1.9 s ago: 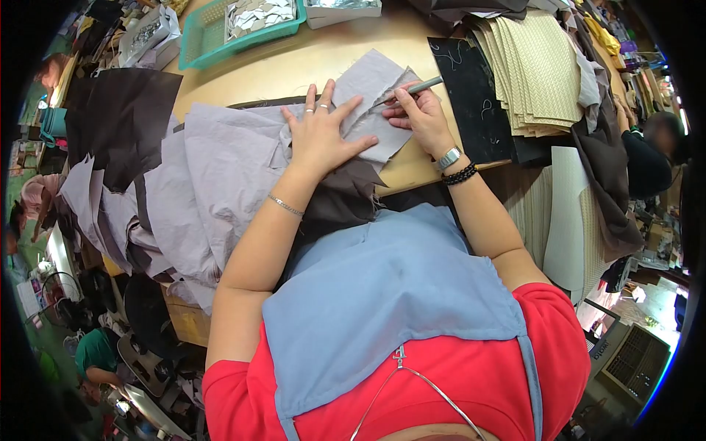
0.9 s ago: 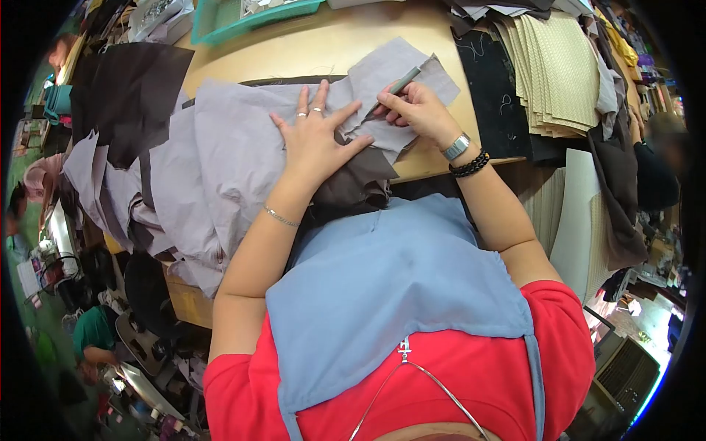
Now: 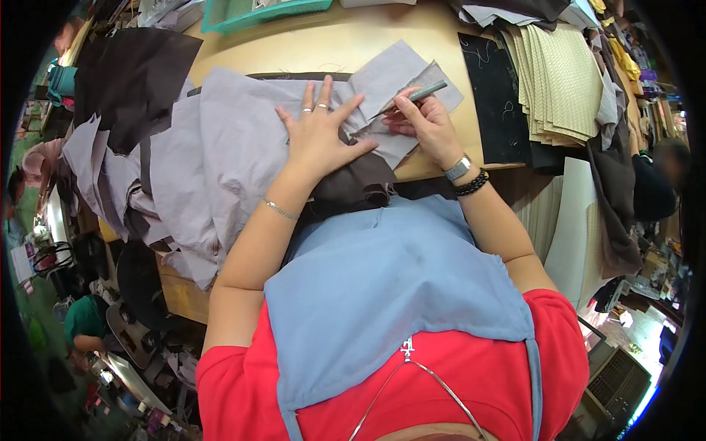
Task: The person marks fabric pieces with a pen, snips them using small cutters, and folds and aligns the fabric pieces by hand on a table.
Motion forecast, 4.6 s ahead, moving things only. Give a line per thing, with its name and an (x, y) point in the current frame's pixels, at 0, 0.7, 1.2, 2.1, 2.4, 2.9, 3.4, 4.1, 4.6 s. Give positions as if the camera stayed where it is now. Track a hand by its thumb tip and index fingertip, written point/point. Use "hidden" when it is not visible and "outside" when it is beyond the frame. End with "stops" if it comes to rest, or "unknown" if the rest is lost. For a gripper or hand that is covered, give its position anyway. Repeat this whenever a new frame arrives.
grey-green handled pointed tool: (414, 98) (409, 102) (406, 104) (405, 106) (405, 106) (449, 49) (427, 37) (411, 108) (412, 108)
right hand: (400, 98)/(396, 101) (396, 105)/(392, 107) (394, 107)/(390, 108) (392, 109)/(387, 109) (391, 110)/(386, 110) (419, 45)/(420, 35) (442, 42)/(425, 36) (396, 109)/(394, 110) (398, 109)/(396, 108)

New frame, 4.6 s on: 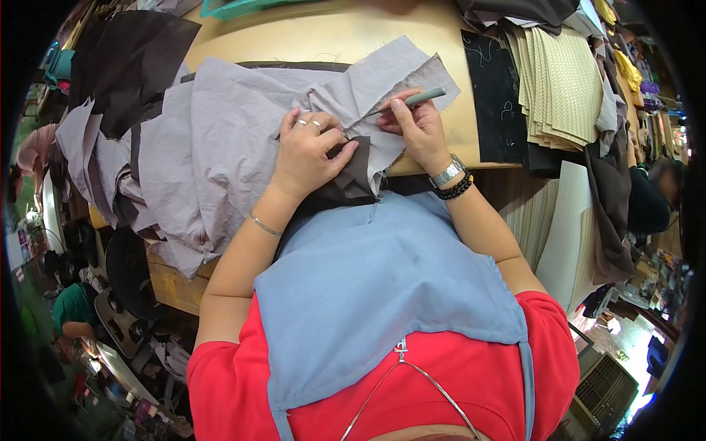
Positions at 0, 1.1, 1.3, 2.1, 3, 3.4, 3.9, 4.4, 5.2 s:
grey-green handled pointed tool: (410, 101) (411, 99) (401, 102) (397, 103) (400, 106) (395, 111) (497, 81) (458, 61) (458, 61)
lavender and dark brown sewn fabric piece: (259, 130) (258, 131) (255, 130) (256, 129) (257, 133) (255, 129) (254, 124) (320, 105) (310, 113)
left hand: (352, 145)/(339, 145) (352, 146)/(339, 145) (354, 146)/(341, 143) (360, 142)/(348, 120) (364, 149)/(359, 105) unknown
right hand: (395, 101)/(394, 100) (395, 101)/(393, 98) (386, 106)/(383, 105) (380, 108)/(380, 110) (385, 110)/(384, 110) (379, 116)/(377, 114) (481, 83)/(483, 84) (379, 96)/(377, 95) (379, 106)/(373, 90)

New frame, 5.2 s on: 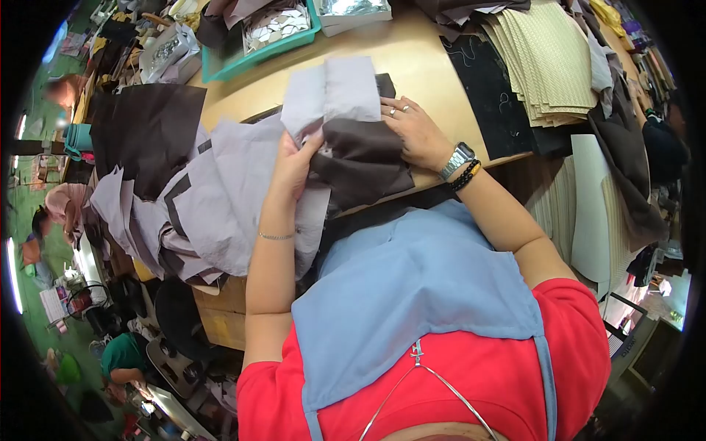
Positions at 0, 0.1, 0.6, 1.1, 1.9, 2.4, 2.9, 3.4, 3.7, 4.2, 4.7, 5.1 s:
lavender and dark brown sewn fabric piece: (320, 154) (318, 155) (284, 147) (246, 150) (349, 141) (331, 148) (281, 169) (256, 163) (267, 167) stops
left hand: (321, 131)/(316, 112) (315, 140)/(310, 120) (240, 139)/(259, 117) (172, 155)/(198, 114) (359, 154)/(375, 141) (335, 179)/(323, 151) (181, 199)/(172, 203) (369, 113)/(365, 94) (388, 130)/(375, 96) (389, 137)/(376, 97) (390, 135)/(382, 103) (390, 134)/(386, 111)
right hand: (382, 132)/(373, 119) (388, 127)/(378, 114) (391, 114)/(389, 97) (376, 96)/(356, 80) (415, 85)/(392, 69) (451, 44)/(445, 28) (397, 74)/(390, 65) (394, 105)/(400, 75) (405, 117)/(402, 97) (403, 124)/(395, 114) (404, 123)/(402, 115) (405, 121)/(402, 109)

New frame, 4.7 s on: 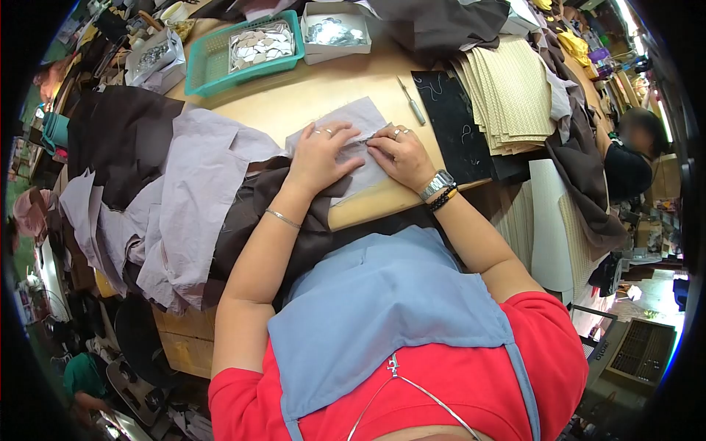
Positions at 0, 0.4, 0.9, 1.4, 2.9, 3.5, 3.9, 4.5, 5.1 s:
left hand: (360, 162)/(355, 132) (361, 161)/(358, 140) (361, 161)/(359, 138) (360, 161)/(357, 141) (361, 160)/(360, 141) (362, 159)/(363, 139) (373, 160)/(375, 132) (381, 158)/(383, 129) (374, 162)/(372, 136)
right hand: (374, 151)/(373, 145) (375, 150)/(373, 139) (374, 149)/(375, 139) (374, 150)/(373, 137) (372, 150)/(372, 139) (374, 148)/(380, 136) (385, 147)/(390, 134) (389, 146)/(390, 132) (390, 144)/(388, 135)

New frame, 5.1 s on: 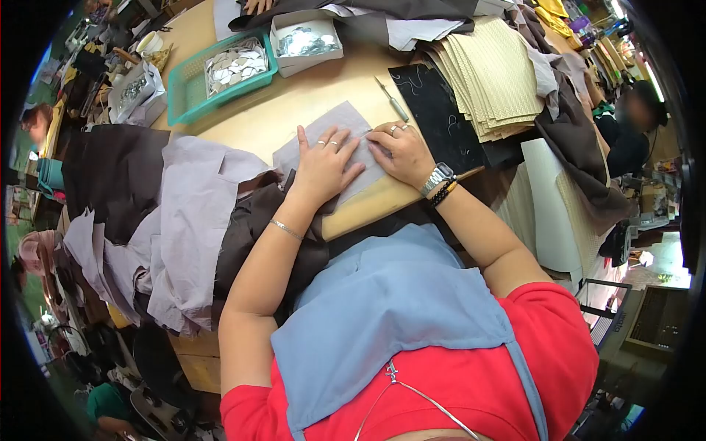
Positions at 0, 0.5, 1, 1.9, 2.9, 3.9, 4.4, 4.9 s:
left hand: (361, 167)/(355, 140) (347, 175)/(336, 154) (336, 183)/(324, 166) (327, 192)/(313, 174) (303, 212)/(294, 209) (299, 209)/(290, 198) (302, 212)/(290, 194) (304, 218)/(290, 195)
right hand: (374, 147)/(371, 138) (374, 150)/(363, 138) (369, 154)/(352, 143) (346, 171)/(330, 161) (314, 186)/(305, 181) (307, 190)/(300, 186) (304, 192)/(298, 186) (292, 189)/(290, 184)

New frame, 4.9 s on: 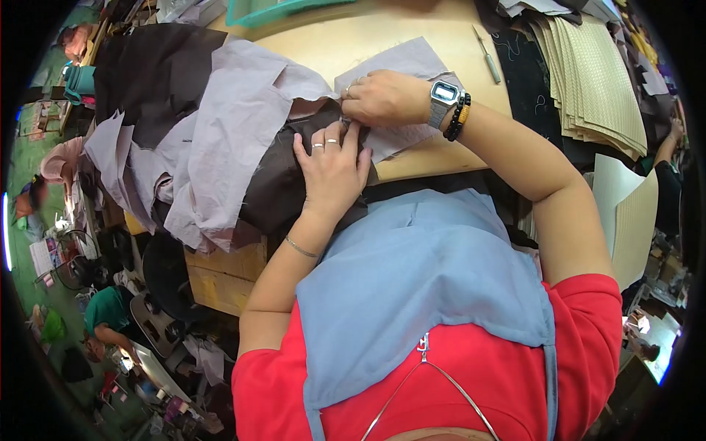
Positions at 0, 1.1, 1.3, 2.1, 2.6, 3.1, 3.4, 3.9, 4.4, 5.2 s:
lavender and dark brown sewn fabric piece: (278, 128) (274, 146) (272, 147) (273, 145) (274, 145) (275, 142) (276, 135) (284, 133) (293, 126) (311, 127)
left hand: (365, 151)/(355, 122) (351, 134)/(344, 139) (349, 135)/(343, 140) (348, 133)/(342, 132) (349, 132)/(344, 132) (347, 128)/(343, 134) (350, 126)/(345, 130) (359, 154)/(349, 136) (348, 162)/(356, 154) (360, 126)/(353, 111)
right hand: (359, 117)/(358, 110) (358, 129)/(360, 122) (358, 130)/(359, 123) (350, 124)/(353, 121) (349, 126)/(353, 117) (350, 122)/(356, 120) (350, 119)/(357, 116) (429, 85)/(426, 77) (438, 80)/(428, 72) (404, 120)/(403, 109)

